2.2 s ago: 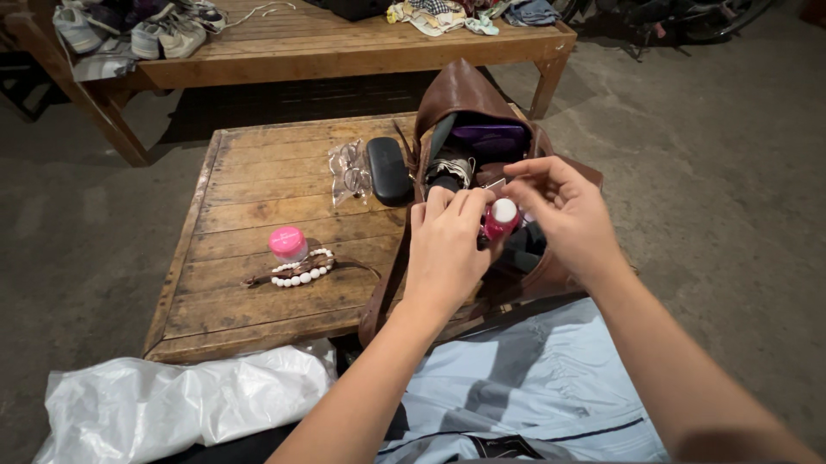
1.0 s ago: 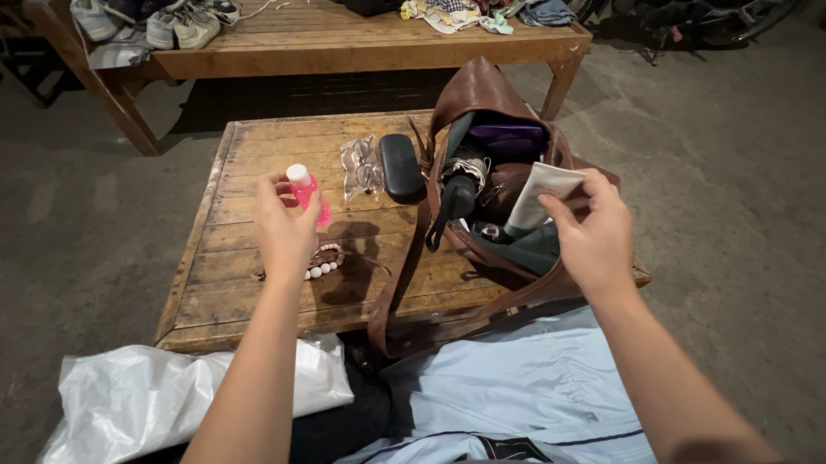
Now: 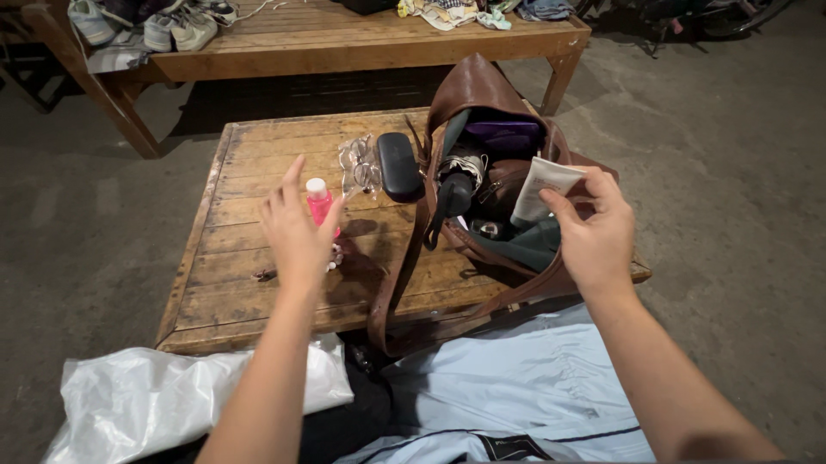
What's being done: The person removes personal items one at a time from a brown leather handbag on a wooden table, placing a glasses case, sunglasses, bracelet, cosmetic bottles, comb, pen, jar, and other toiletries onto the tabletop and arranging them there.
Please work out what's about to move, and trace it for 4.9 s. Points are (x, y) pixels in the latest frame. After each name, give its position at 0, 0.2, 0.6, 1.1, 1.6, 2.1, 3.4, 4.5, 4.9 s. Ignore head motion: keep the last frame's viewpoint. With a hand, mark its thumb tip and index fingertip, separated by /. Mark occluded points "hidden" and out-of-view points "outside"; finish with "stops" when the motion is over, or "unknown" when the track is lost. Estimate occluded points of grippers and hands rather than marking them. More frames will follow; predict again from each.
white cream tube: (541, 192) (541, 194) (530, 196) (519, 201) (521, 205) (522, 189) (527, 182) (511, 186) (501, 196)
perfume bottle with silver cap: (489, 229) (489, 229) hidden hidden hidden hidden hidden (533, 210) (520, 223)
left hand: (346, 198)/(299, 154) (429, 195)/(421, 183) (511, 241)/(515, 240) (500, 247)/(502, 243) (504, 234)/(497, 217) (509, 229)/(495, 215) (492, 261)/(492, 259) (511, 248)/(503, 189) (499, 246)/(510, 217)
right hand: (542, 192)/(555, 174) (543, 197)/(555, 178) (532, 211)/(541, 186) (522, 221)/(525, 202) (530, 234)/(531, 211) (521, 216)/(539, 219) (513, 230)/(521, 215) (518, 223)/(527, 204) (509, 237)/(523, 212)

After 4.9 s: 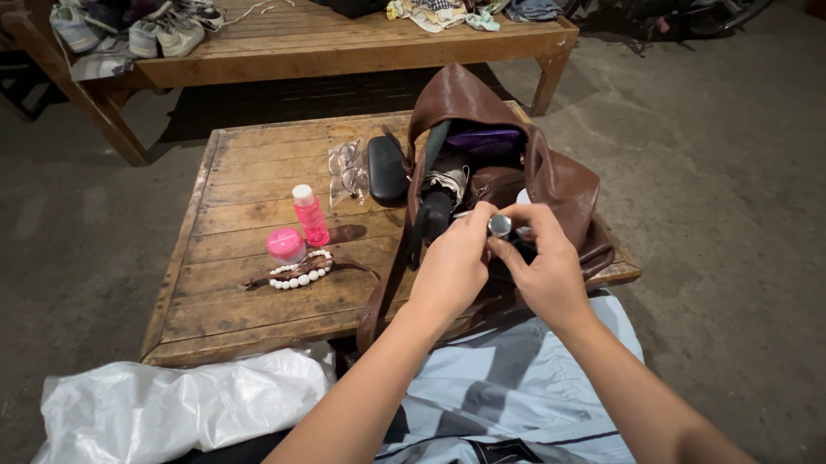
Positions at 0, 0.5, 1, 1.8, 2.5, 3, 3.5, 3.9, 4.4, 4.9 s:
white cream tube: (483, 201) (471, 214) (458, 240) (458, 240) (458, 240) (458, 240) (458, 240) (460, 240) (452, 239) (464, 238)
perfume bottle with silver cap: (499, 228) (484, 245) (319, 260) (184, 227) (254, 192) (268, 211) stops
left hand: (482, 250)/(492, 222) (490, 258)/(490, 226) (393, 242)/(344, 206) (220, 215)/(201, 206) (282, 193)/(266, 167) (289, 211)/(283, 185) (289, 222)/(253, 190) (278, 222)/(251, 193) (412, 225)/(420, 209) (455, 245)/(459, 227)
right hand: (490, 242)/(504, 217) (507, 225)/(496, 209) (482, 225)/(482, 204) (478, 229)/(478, 208) (481, 228)/(480, 209) (481, 228)/(480, 209) (475, 241)/(474, 211) (470, 257)/(464, 225) (474, 257)/(464, 237) (476, 259)/(469, 238)

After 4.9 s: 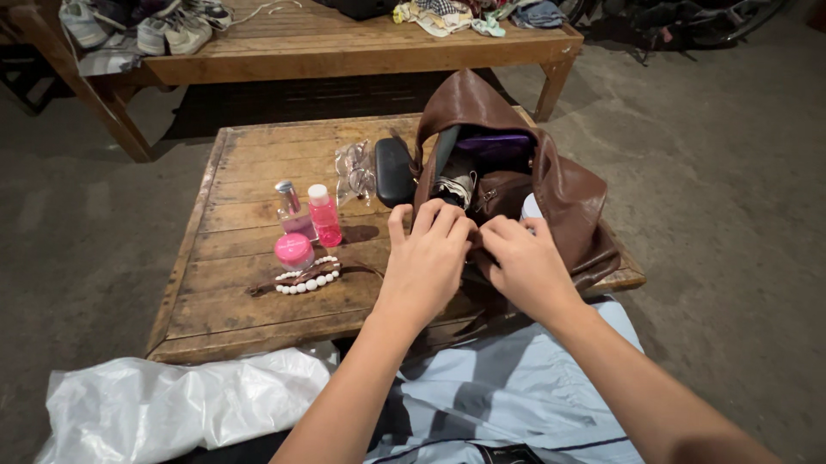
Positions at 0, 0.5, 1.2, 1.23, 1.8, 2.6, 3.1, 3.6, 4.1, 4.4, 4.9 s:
white cream tube: (472, 240) (485, 239) (450, 222) (449, 223) (340, 233) (157, 248) (212, 214) (224, 209) (242, 207) stops
left hand: (464, 246)/(468, 229) (459, 240)/(471, 220) (435, 222)/(429, 212) (434, 224)/(427, 213) (353, 241)/(349, 229) (179, 252)/(155, 243) (230, 225)/(218, 221) (244, 233)/(234, 232) (251, 246)/(232, 236) (266, 276)/(255, 269) (271, 283)/(277, 279)
right hand: (484, 261)/(478, 240) (510, 250)/(493, 233) (477, 255)/(473, 228) (479, 254)/(472, 227) (452, 256)/(453, 229) (451, 263)/(453, 228) (452, 264)/(453, 231) (456, 263)/(457, 226) (405, 260)/(392, 237) (368, 305)/(345, 271) (387, 284)/(353, 263)

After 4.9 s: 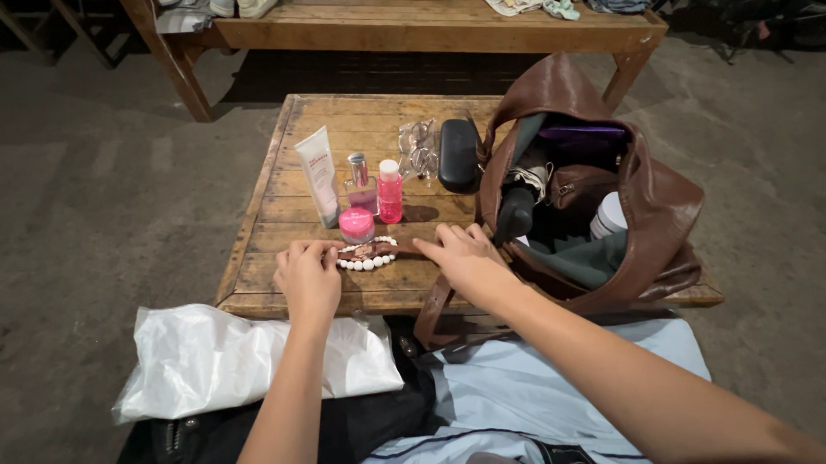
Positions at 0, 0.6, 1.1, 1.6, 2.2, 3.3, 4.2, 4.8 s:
white cream tube: (320, 178) (311, 170) (319, 185) (319, 182) (322, 181) (331, 188) stops
left hand: (334, 250)/(339, 248) (330, 205)/(322, 201) (335, 218)/(326, 215) (337, 214)/(325, 217) (339, 215)/(319, 201) (342, 221)/(333, 214) (360, 227)/(296, 197) (443, 238)/(427, 191)
right hand: (447, 266)/(416, 241) (461, 284)/(423, 248) (462, 287)/(425, 250) (472, 292)/(425, 248) (441, 262)/(396, 221) (411, 216)/(373, 188) (410, 219)/(375, 190) (459, 224)/(440, 195)

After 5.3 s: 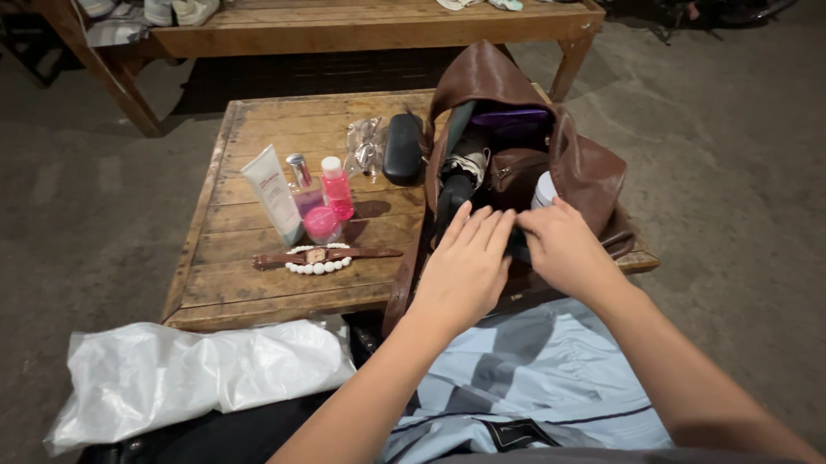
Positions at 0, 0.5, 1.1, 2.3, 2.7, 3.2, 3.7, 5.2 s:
blue pen: hidden hidden hidden (508, 210) (481, 219) (413, 220) (193, 243) (253, 248)
left hand: (502, 260)/(506, 214) (489, 254)/(479, 243) (473, 208)/(444, 202) (476, 216)/(445, 211) (476, 220)/(487, 244) (423, 230)/(436, 234) (227, 271)/(209, 258) (347, 227)/(345, 216)
right hand: (527, 229)/(513, 220) (490, 228)/(489, 214) (481, 220)/(476, 222) (504, 207)/(515, 203) (485, 253)/(490, 232) (444, 285)/(453, 266) (432, 301)/(434, 279) (483, 231)/(490, 218)

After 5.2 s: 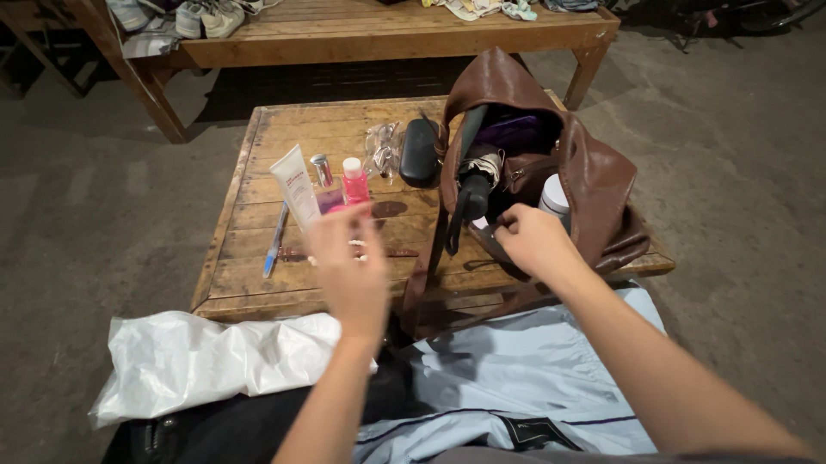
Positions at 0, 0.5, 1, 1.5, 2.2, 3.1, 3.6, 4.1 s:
lilac wide-tooth comb: (480, 223) (481, 224) (487, 215) (530, 222) (567, 193) (363, 220) (217, 247) (252, 238)
left hand: (367, 220)/(365, 210) (485, 212)/(455, 189) (487, 214)/(458, 186) (475, 205)/(449, 180) (479, 213)/(449, 183) (374, 238)/(375, 232) (218, 253)/(228, 254) (243, 236)/(235, 231)
right hand: (496, 230)/(503, 218) (486, 237)/(494, 235) (482, 229)/(485, 226) (558, 242)/(542, 223) (613, 243)/(596, 214) (449, 316)/(447, 262) (456, 298)/(453, 256) (471, 288)/(468, 249)

